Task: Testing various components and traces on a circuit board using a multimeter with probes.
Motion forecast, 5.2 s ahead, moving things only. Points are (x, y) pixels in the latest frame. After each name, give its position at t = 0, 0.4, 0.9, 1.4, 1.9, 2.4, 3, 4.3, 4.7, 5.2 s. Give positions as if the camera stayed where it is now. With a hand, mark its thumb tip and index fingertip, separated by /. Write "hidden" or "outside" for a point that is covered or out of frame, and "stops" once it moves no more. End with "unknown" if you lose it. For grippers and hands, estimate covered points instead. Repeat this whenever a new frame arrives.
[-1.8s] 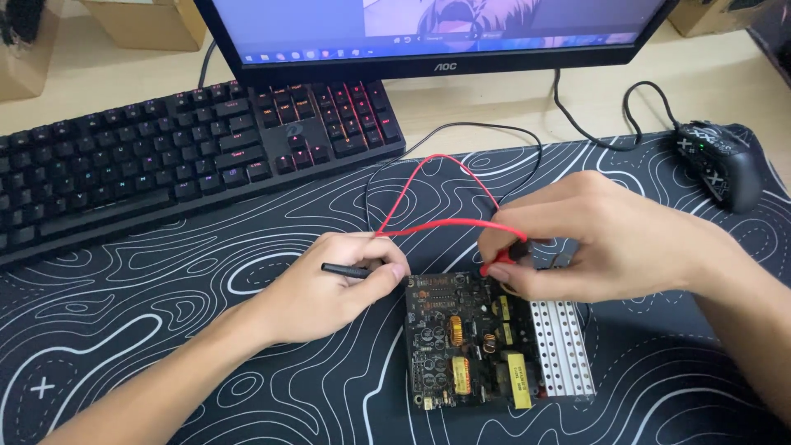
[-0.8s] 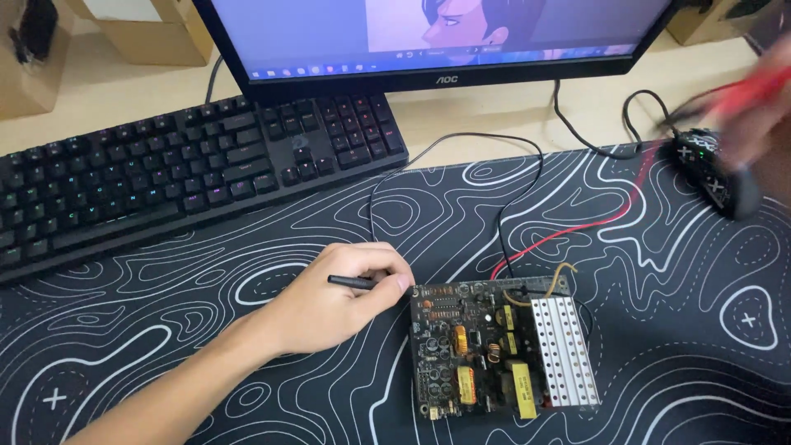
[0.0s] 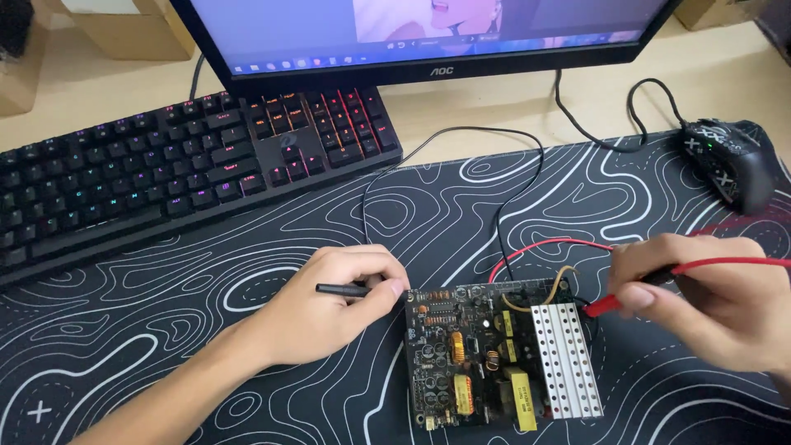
red multimeter probe: (622, 297) (641, 309) (655, 302) (654, 306) (642, 286) (640, 281) (660, 302) (672, 328) (663, 312) (581, 258)
left hand: (404, 284)/(401, 309) (402, 285)/(402, 308) (403, 284)/(401, 309) (402, 285)/(400, 309) (402, 285)/(401, 310) (398, 281)/(403, 307) (404, 284)/(402, 309) (406, 294)/(416, 300) stops
right hand: (632, 286)/(615, 285) (667, 300)/(637, 298) (690, 285)/(660, 284) (681, 291)/(660, 294) (653, 264)/(634, 281) (652, 259)/(636, 275) (687, 286)/(659, 285) (704, 330)/(668, 319) (709, 313)/(672, 296) (601, 250)/(579, 247)

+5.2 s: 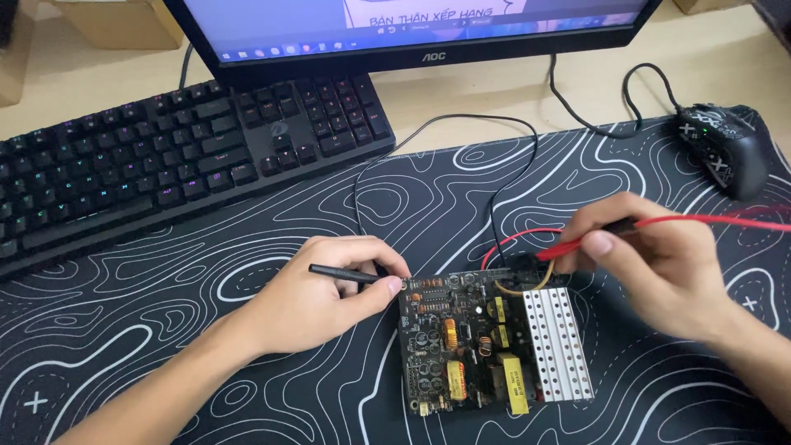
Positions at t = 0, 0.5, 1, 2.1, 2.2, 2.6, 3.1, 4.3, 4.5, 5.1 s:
red multimeter probe: (571, 246) (548, 256) (505, 256) (518, 285) (514, 286) (497, 315) (495, 312) (506, 301) stops
black multimeter probe: (355, 276) (355, 276) (354, 273) (355, 274) (352, 274) (352, 274) (352, 276) (366, 309) (362, 302) (372, 317)
left hand: (398, 284)/(409, 289) (398, 283)/(407, 290) (399, 281)/(398, 274) (395, 271)/(369, 299) (394, 271)/(368, 299) (393, 270)/(367, 298) (393, 270)/(369, 300) (412, 302)/(382, 329) (409, 300)/(385, 327) (422, 318)/(397, 344)
right hand: (591, 237)/(570, 235) (563, 248)/(542, 247) (509, 273)/(494, 267) (520, 287)/(506, 289) (519, 290)/(504, 291) (501, 323)/(486, 320) (499, 320)/(485, 320) (508, 308)/(499, 309) stops

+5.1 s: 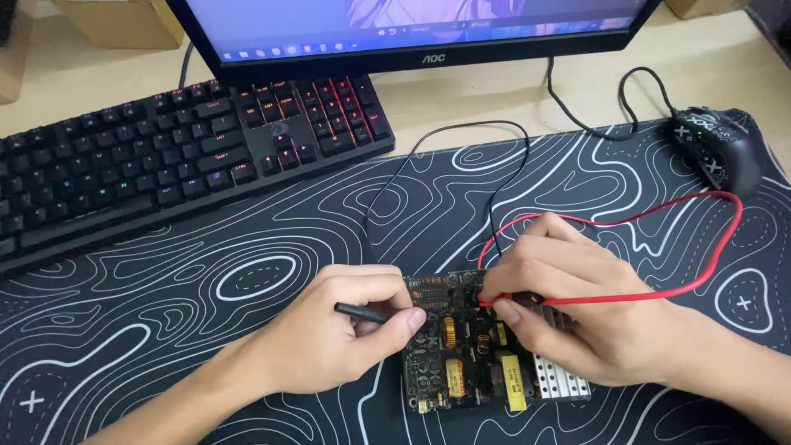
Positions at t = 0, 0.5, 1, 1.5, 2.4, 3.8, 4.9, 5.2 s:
red multimeter probe: (504, 298) (503, 299) (505, 301) (492, 312) (480, 316) (486, 312) stops
black multimeter probe: (372, 314) (368, 296) (370, 300) (367, 306) (367, 307) (367, 307) (378, 300) (375, 305)
left hand: (421, 315)/(396, 341) (415, 293)/(398, 320) (413, 292)/(398, 314) (412, 295)/(394, 315) (411, 293)/(393, 316) (411, 292)/(394, 315) (420, 293)/(408, 310) (419, 294)/(402, 312)
right hand: (506, 304)/(495, 306) (507, 304)/(497, 305) (509, 305)/(497, 307) (506, 329)/(480, 314) (491, 333)/(465, 317) (494, 326)/(475, 316) stops

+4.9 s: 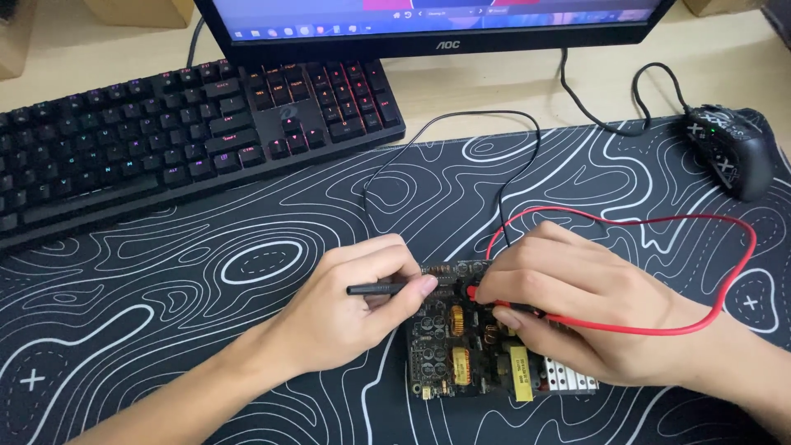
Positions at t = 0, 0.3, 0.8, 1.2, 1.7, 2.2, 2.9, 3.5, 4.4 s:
black multimeter probe: (386, 288) (383, 292) (376, 291) (373, 291) (374, 291) (375, 295) (383, 305) (381, 302) (378, 312)
left hand: (428, 281)/(415, 299) (427, 283)/(409, 301) (420, 280)/(402, 301) (416, 278)/(396, 298) (418, 280)/(399, 298) (417, 282)/(397, 303) (429, 294)/(408, 306) (425, 291)/(407, 306) (416, 288)/(390, 304)

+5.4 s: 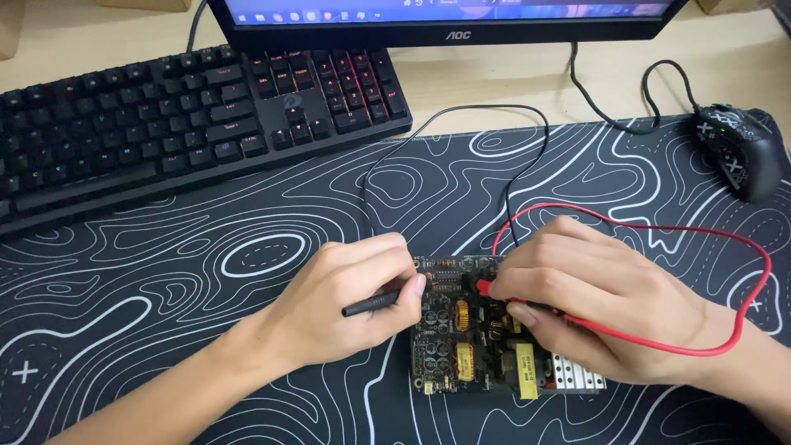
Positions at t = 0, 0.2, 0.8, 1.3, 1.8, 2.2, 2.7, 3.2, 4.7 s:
red multimeter probe: (507, 297) (506, 284) (493, 266) (496, 263) (498, 262) stops
right hand: (518, 310)/(496, 298) (520, 301)/(495, 286) (519, 273)/(485, 260) (520, 267)/(489, 256) (522, 264)/(492, 253) (525, 262)/(497, 253) stops

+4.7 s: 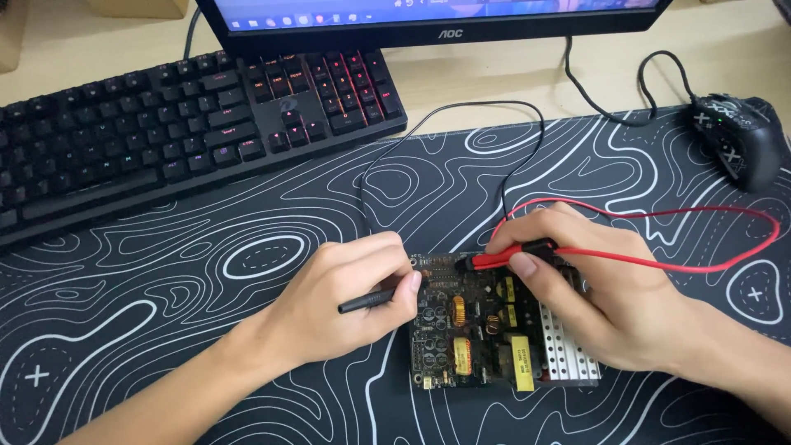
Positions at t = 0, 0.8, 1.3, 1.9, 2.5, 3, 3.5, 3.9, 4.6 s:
black multimeter probe: (374, 299) (374, 298) (375, 299) (376, 299) (376, 298) (377, 297) (375, 298) (364, 292) (354, 280)
left hand: (413, 276)/(388, 297) (414, 275)/(390, 298) (414, 276)/(387, 299) (413, 276)/(388, 296) (413, 275)/(389, 298) (414, 276)/(390, 297) (413, 276)/(387, 297) (405, 271)/(374, 296) (395, 264)/(365, 289)

